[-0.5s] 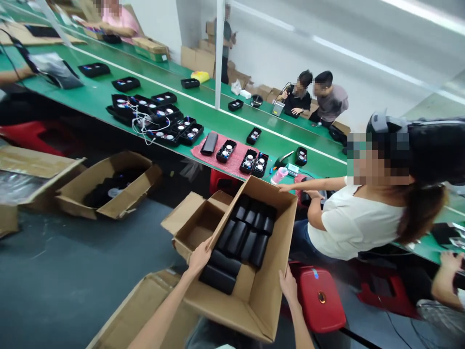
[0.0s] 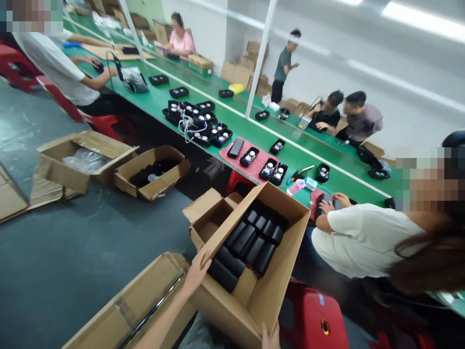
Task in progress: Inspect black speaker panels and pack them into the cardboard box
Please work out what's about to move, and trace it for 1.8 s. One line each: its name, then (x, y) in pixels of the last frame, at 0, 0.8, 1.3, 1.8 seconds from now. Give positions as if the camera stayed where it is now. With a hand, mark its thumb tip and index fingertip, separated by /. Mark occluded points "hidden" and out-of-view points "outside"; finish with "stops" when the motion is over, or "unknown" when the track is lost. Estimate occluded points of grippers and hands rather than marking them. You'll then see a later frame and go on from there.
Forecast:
large open cardboard box: (248, 254) (260, 257) stops
left hand: (207, 262)/(207, 253) outside outside outside
right hand: (264, 308)/(269, 306) outside outside outside

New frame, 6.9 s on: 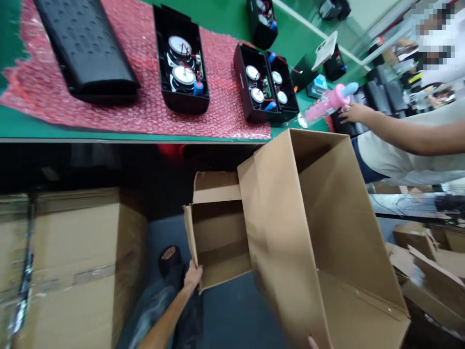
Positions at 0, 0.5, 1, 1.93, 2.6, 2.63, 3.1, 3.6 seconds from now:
taped cardboard box of panels: (62, 271) (62, 271) (90, 251) (94, 252) (53, 275) (50, 274) outside (88, 269)
small empty cardboard box: (219, 233) (219, 237) (235, 230) stops
left hand: (205, 259)/(201, 256) (174, 287)/(171, 281) (42, 316)/(38, 316) (72, 298)/(64, 284) outside outside outside outside

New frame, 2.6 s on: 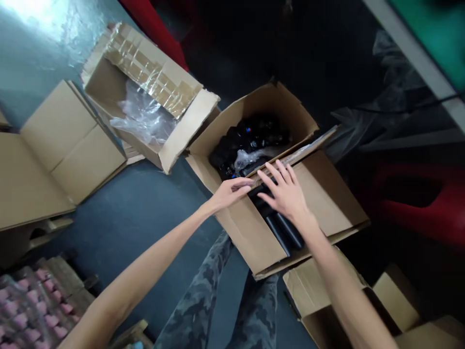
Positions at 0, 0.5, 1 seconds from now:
open cardboard box of small black parts: (251, 136) (247, 134) (232, 114)
left hand: (246, 184)/(250, 181) (246, 181)/(243, 180) (205, 137)/(200, 139)
right hand: (260, 195)/(257, 178) (256, 184)/(262, 180) (241, 159)/(244, 151)

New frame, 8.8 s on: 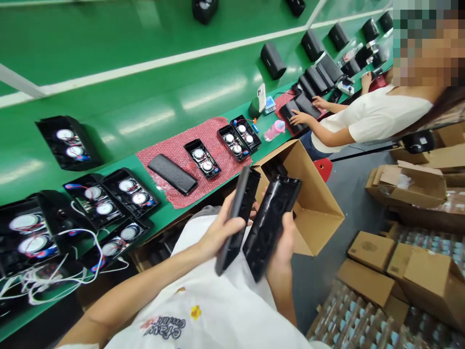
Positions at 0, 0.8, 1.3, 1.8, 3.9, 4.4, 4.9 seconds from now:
black speaker panel: (237, 219) (249, 211) (256, 206) (306, 213) hidden hidden hidden
black speaker panel: (272, 225) (259, 215) (264, 209) (313, 216) hidden hidden hidden
left hand: (242, 220)/(244, 194) (259, 219)/(253, 186) (263, 211)/(256, 184) (311, 228)/(297, 201) (186, 251)/(180, 252) (174, 243)/(169, 247) (195, 278)/(188, 279)
right hand: (270, 209)/(277, 190) (256, 204)/(273, 186) (255, 224)/(270, 195) (299, 237)/(309, 212) unknown

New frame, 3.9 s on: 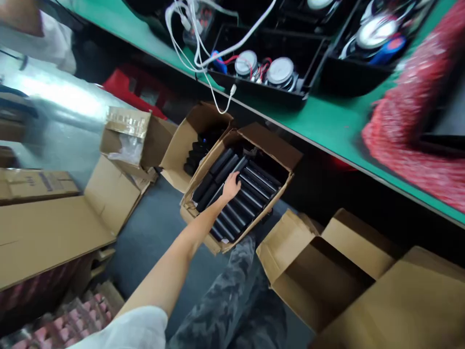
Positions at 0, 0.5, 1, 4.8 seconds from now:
left hand: (244, 181)/(242, 175) (248, 162)/(242, 158) (226, 249)/(220, 224) unknown

